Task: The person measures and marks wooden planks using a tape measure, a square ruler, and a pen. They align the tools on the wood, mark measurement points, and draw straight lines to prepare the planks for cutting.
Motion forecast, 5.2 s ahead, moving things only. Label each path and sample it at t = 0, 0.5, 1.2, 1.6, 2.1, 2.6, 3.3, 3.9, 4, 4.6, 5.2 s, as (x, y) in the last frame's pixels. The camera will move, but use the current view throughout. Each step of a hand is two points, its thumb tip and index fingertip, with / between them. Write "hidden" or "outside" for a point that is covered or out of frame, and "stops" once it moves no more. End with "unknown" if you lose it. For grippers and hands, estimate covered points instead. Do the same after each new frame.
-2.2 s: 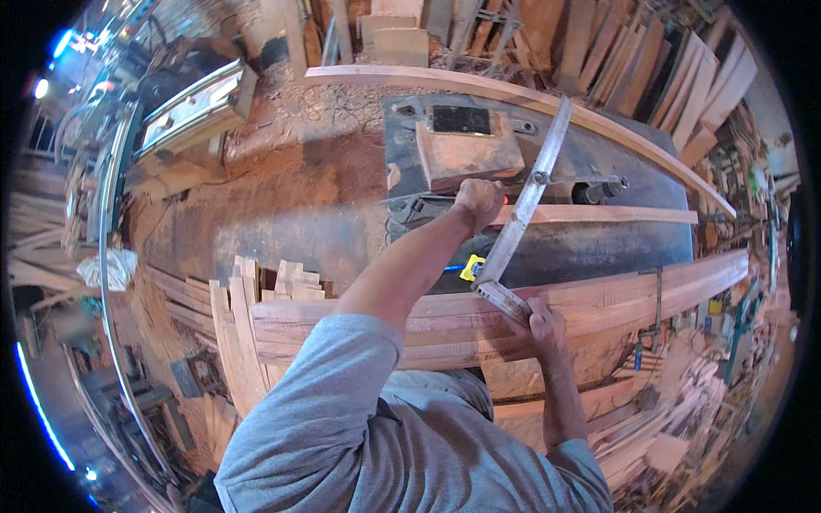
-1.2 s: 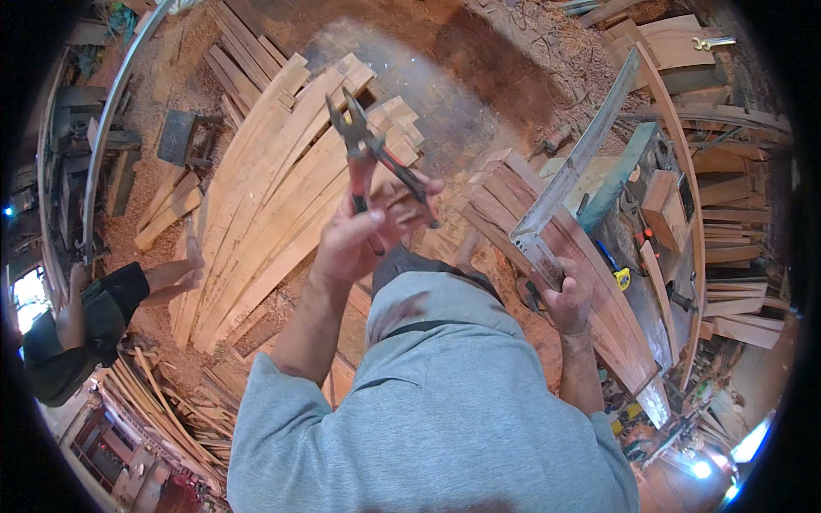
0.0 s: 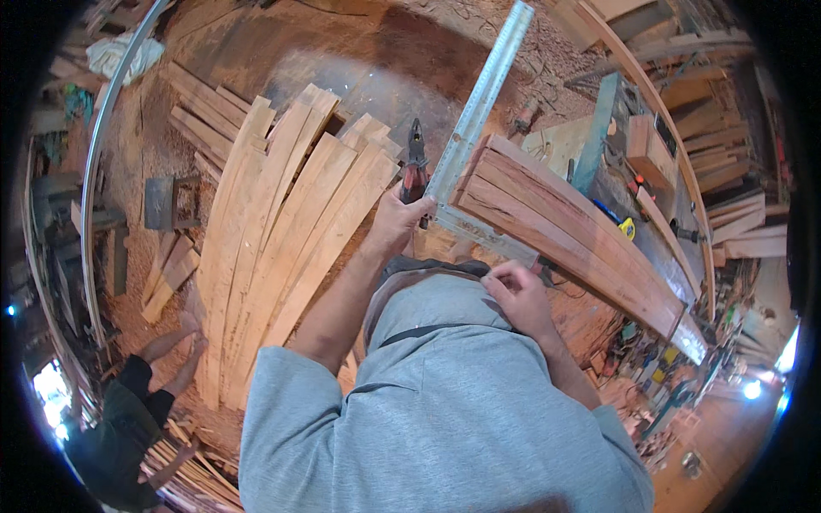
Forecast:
metal L-shaped square ruler: (467, 133) (472, 139) (422, 176) (517, 169) (452, 184) (447, 192) (446, 199) (445, 207) (442, 209) (448, 206) (450, 205)
pliers with red and black handles: (414, 164) (425, 165) (397, 172) (342, 181) (418, 142) (418, 174) (387, 164) (384, 147) (390, 153) (425, 186) (429, 146)
left hand: (434, 199)/(431, 182) (444, 198)/(442, 182) (396, 175)/(398, 157) (366, 192)/(360, 175) (435, 170)/(429, 160) (432, 208)/(423, 197) (408, 193)/(393, 176) (412, 189)/(392, 162) (417, 187)/(404, 173) (436, 199)/(428, 188) (441, 178)/(436, 161)
right hand: (484, 283)/(494, 277) (496, 236)/(486, 232) (515, 248)/(502, 243) (550, 204)/(521, 213) (503, 141)/(517, 149) (506, 136)/(517, 146) (512, 135)/(521, 145) stops

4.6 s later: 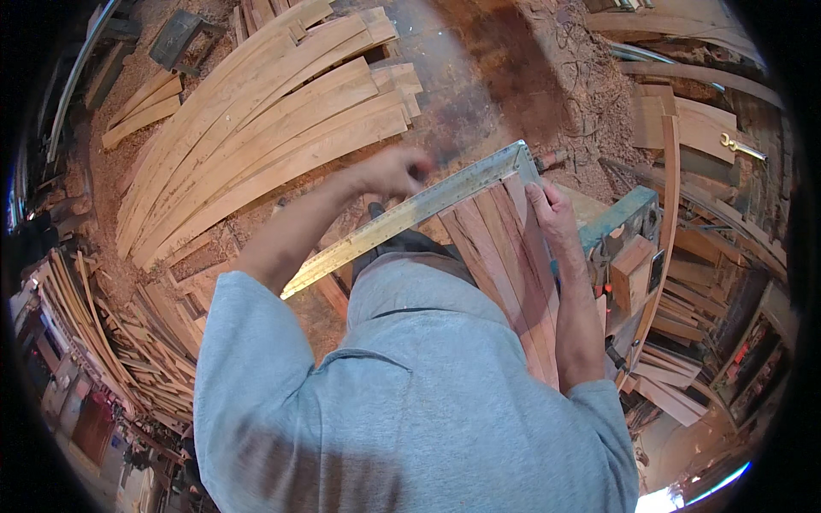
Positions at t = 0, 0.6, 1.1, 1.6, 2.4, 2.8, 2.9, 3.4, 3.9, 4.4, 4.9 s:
pliers with red and black handles: (421, 169) (449, 135) (446, 127) (430, 165) (436, 150) (448, 168) (459, 150) (452, 119) (453, 156) (444, 172) (452, 164)
left hand: (422, 187)/(422, 172) (440, 171)/(446, 153) (434, 185)/(446, 166) (409, 193)/(417, 181) (431, 183)/(429, 175) (438, 177)/(437, 169) (449, 176)/(448, 167) (449, 166)/(450, 160) (436, 180)/(438, 174) (424, 174)/(430, 167) (438, 179)/(440, 171)

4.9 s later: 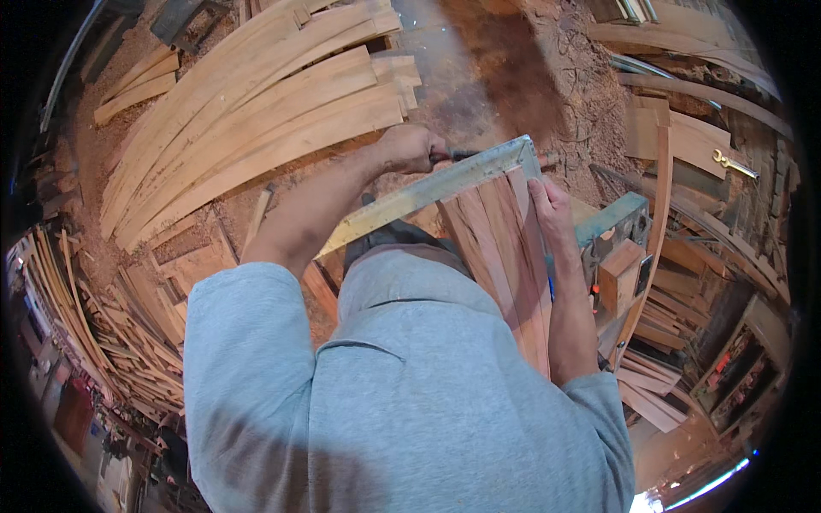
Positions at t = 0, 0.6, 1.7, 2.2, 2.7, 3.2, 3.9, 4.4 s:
metal L-shaped square ruler: (434, 187) (432, 188) (465, 252) (467, 251) (466, 248) (466, 245) (450, 224) (445, 195)
pliers with red and black handles: (450, 155) (419, 169) (425, 163) (424, 151) (432, 137) (451, 133) (469, 140) (454, 108)
left hand: (435, 168)/(438, 161) (403, 176)/(407, 168) (411, 185)/(404, 161) (418, 182)/(413, 170) (429, 169)/(428, 159) (442, 163)/(442, 157) (447, 158)/(446, 144) (458, 137)/(451, 130)
right hand: (532, 183)/(525, 187) (532, 182)/(526, 192) (558, 218)/(554, 216) (559, 215)/(554, 216) (557, 215)/(554, 217) (555, 215)/(554, 208) (542, 203)/(538, 202) (533, 189)/(526, 194)

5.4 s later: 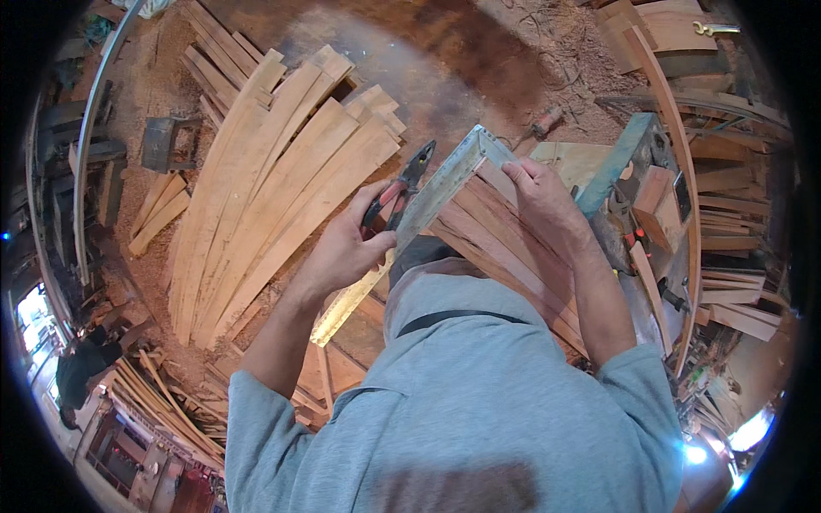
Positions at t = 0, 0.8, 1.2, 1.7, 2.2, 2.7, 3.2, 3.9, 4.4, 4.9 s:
metal L-shaped square ruler: (423, 208) (429, 198) (431, 198) (425, 210) (427, 214) (429, 221) (434, 216) (439, 199) (428, 218) (427, 214)
pliers with red and black handles: (399, 190) (406, 193) (402, 189) (381, 191) (375, 200) (384, 209) (422, 211) (423, 194) (417, 218) (417, 213)
left hand: (397, 242)/(394, 193) (401, 240)/(403, 188) (397, 235)/(394, 182) (384, 236)/(379, 183) (380, 225)/(366, 187) (391, 241)/(374, 213) (405, 233)/(409, 186) (415, 208)/(421, 171) (395, 237)/(406, 196) (404, 235)/(414, 197)

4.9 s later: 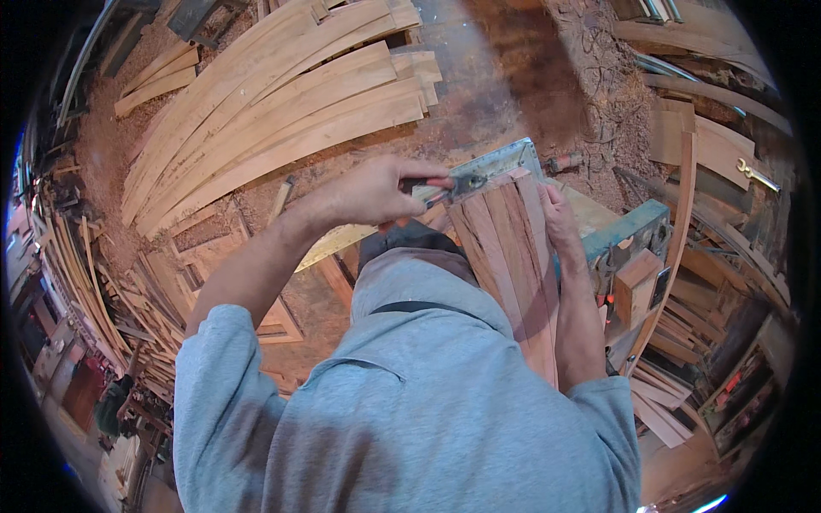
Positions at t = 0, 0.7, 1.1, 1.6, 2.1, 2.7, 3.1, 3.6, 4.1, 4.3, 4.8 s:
metal L-shaped square ruler: (436, 191) (454, 182) (451, 174) (437, 186) (433, 183) (431, 185) (440, 175) (446, 178) (447, 181) (444, 180) (440, 181)
pliers with red and black handles: (449, 186) (478, 177) (470, 160) (420, 148) (409, 132) (412, 169) (454, 173) (465, 144) (482, 145) (482, 143) (484, 172)
left hand: (428, 201)/(450, 169) (472, 186)/(480, 161) (459, 177)/(475, 147) (413, 185)/(420, 144) (405, 171)/(409, 123) (413, 198)/(430, 165) (444, 193)/(459, 159) (457, 183)/(473, 156) (469, 180)/(487, 145) (468, 178)/(487, 145) (467, 185)/(489, 156)

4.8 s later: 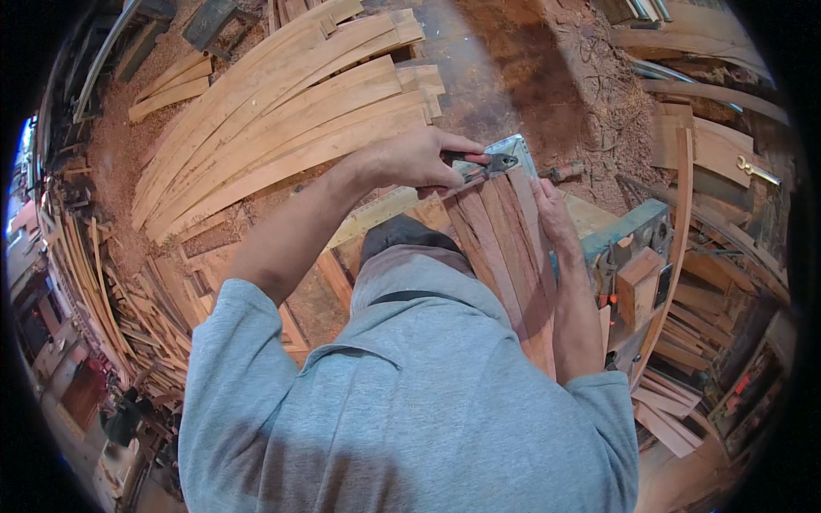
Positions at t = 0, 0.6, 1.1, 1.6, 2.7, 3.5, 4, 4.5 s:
metal L-shaped square ruler: (440, 182) (431, 182) (501, 239) (492, 337) (469, 263) (450, 208) (446, 200) (440, 199)
pliers with red and black handles: (477, 165) (399, 148) (520, 140) (592, 321) hidden hidden hidden hidden
blue pen: hidden hidden hidden (564, 300) (447, 280) (416, 224) (413, 212) (390, 196)
left hand: (461, 176)/(482, 151) (401, 185)/(390, 170) (492, 184)/(508, 154) (590, 311)/(596, 302) (446, 284)/(454, 262) (419, 227)/(432, 195) (419, 211)/(440, 190) (431, 191)/(437, 174)
right hand: (531, 179)/(523, 185) (528, 175)/(523, 191) (577, 283)/(569, 289) (517, 376)/(504, 388) (559, 258)/(559, 269) (544, 208)/(548, 227) (542, 197)/(547, 218) (538, 199)/(536, 213)

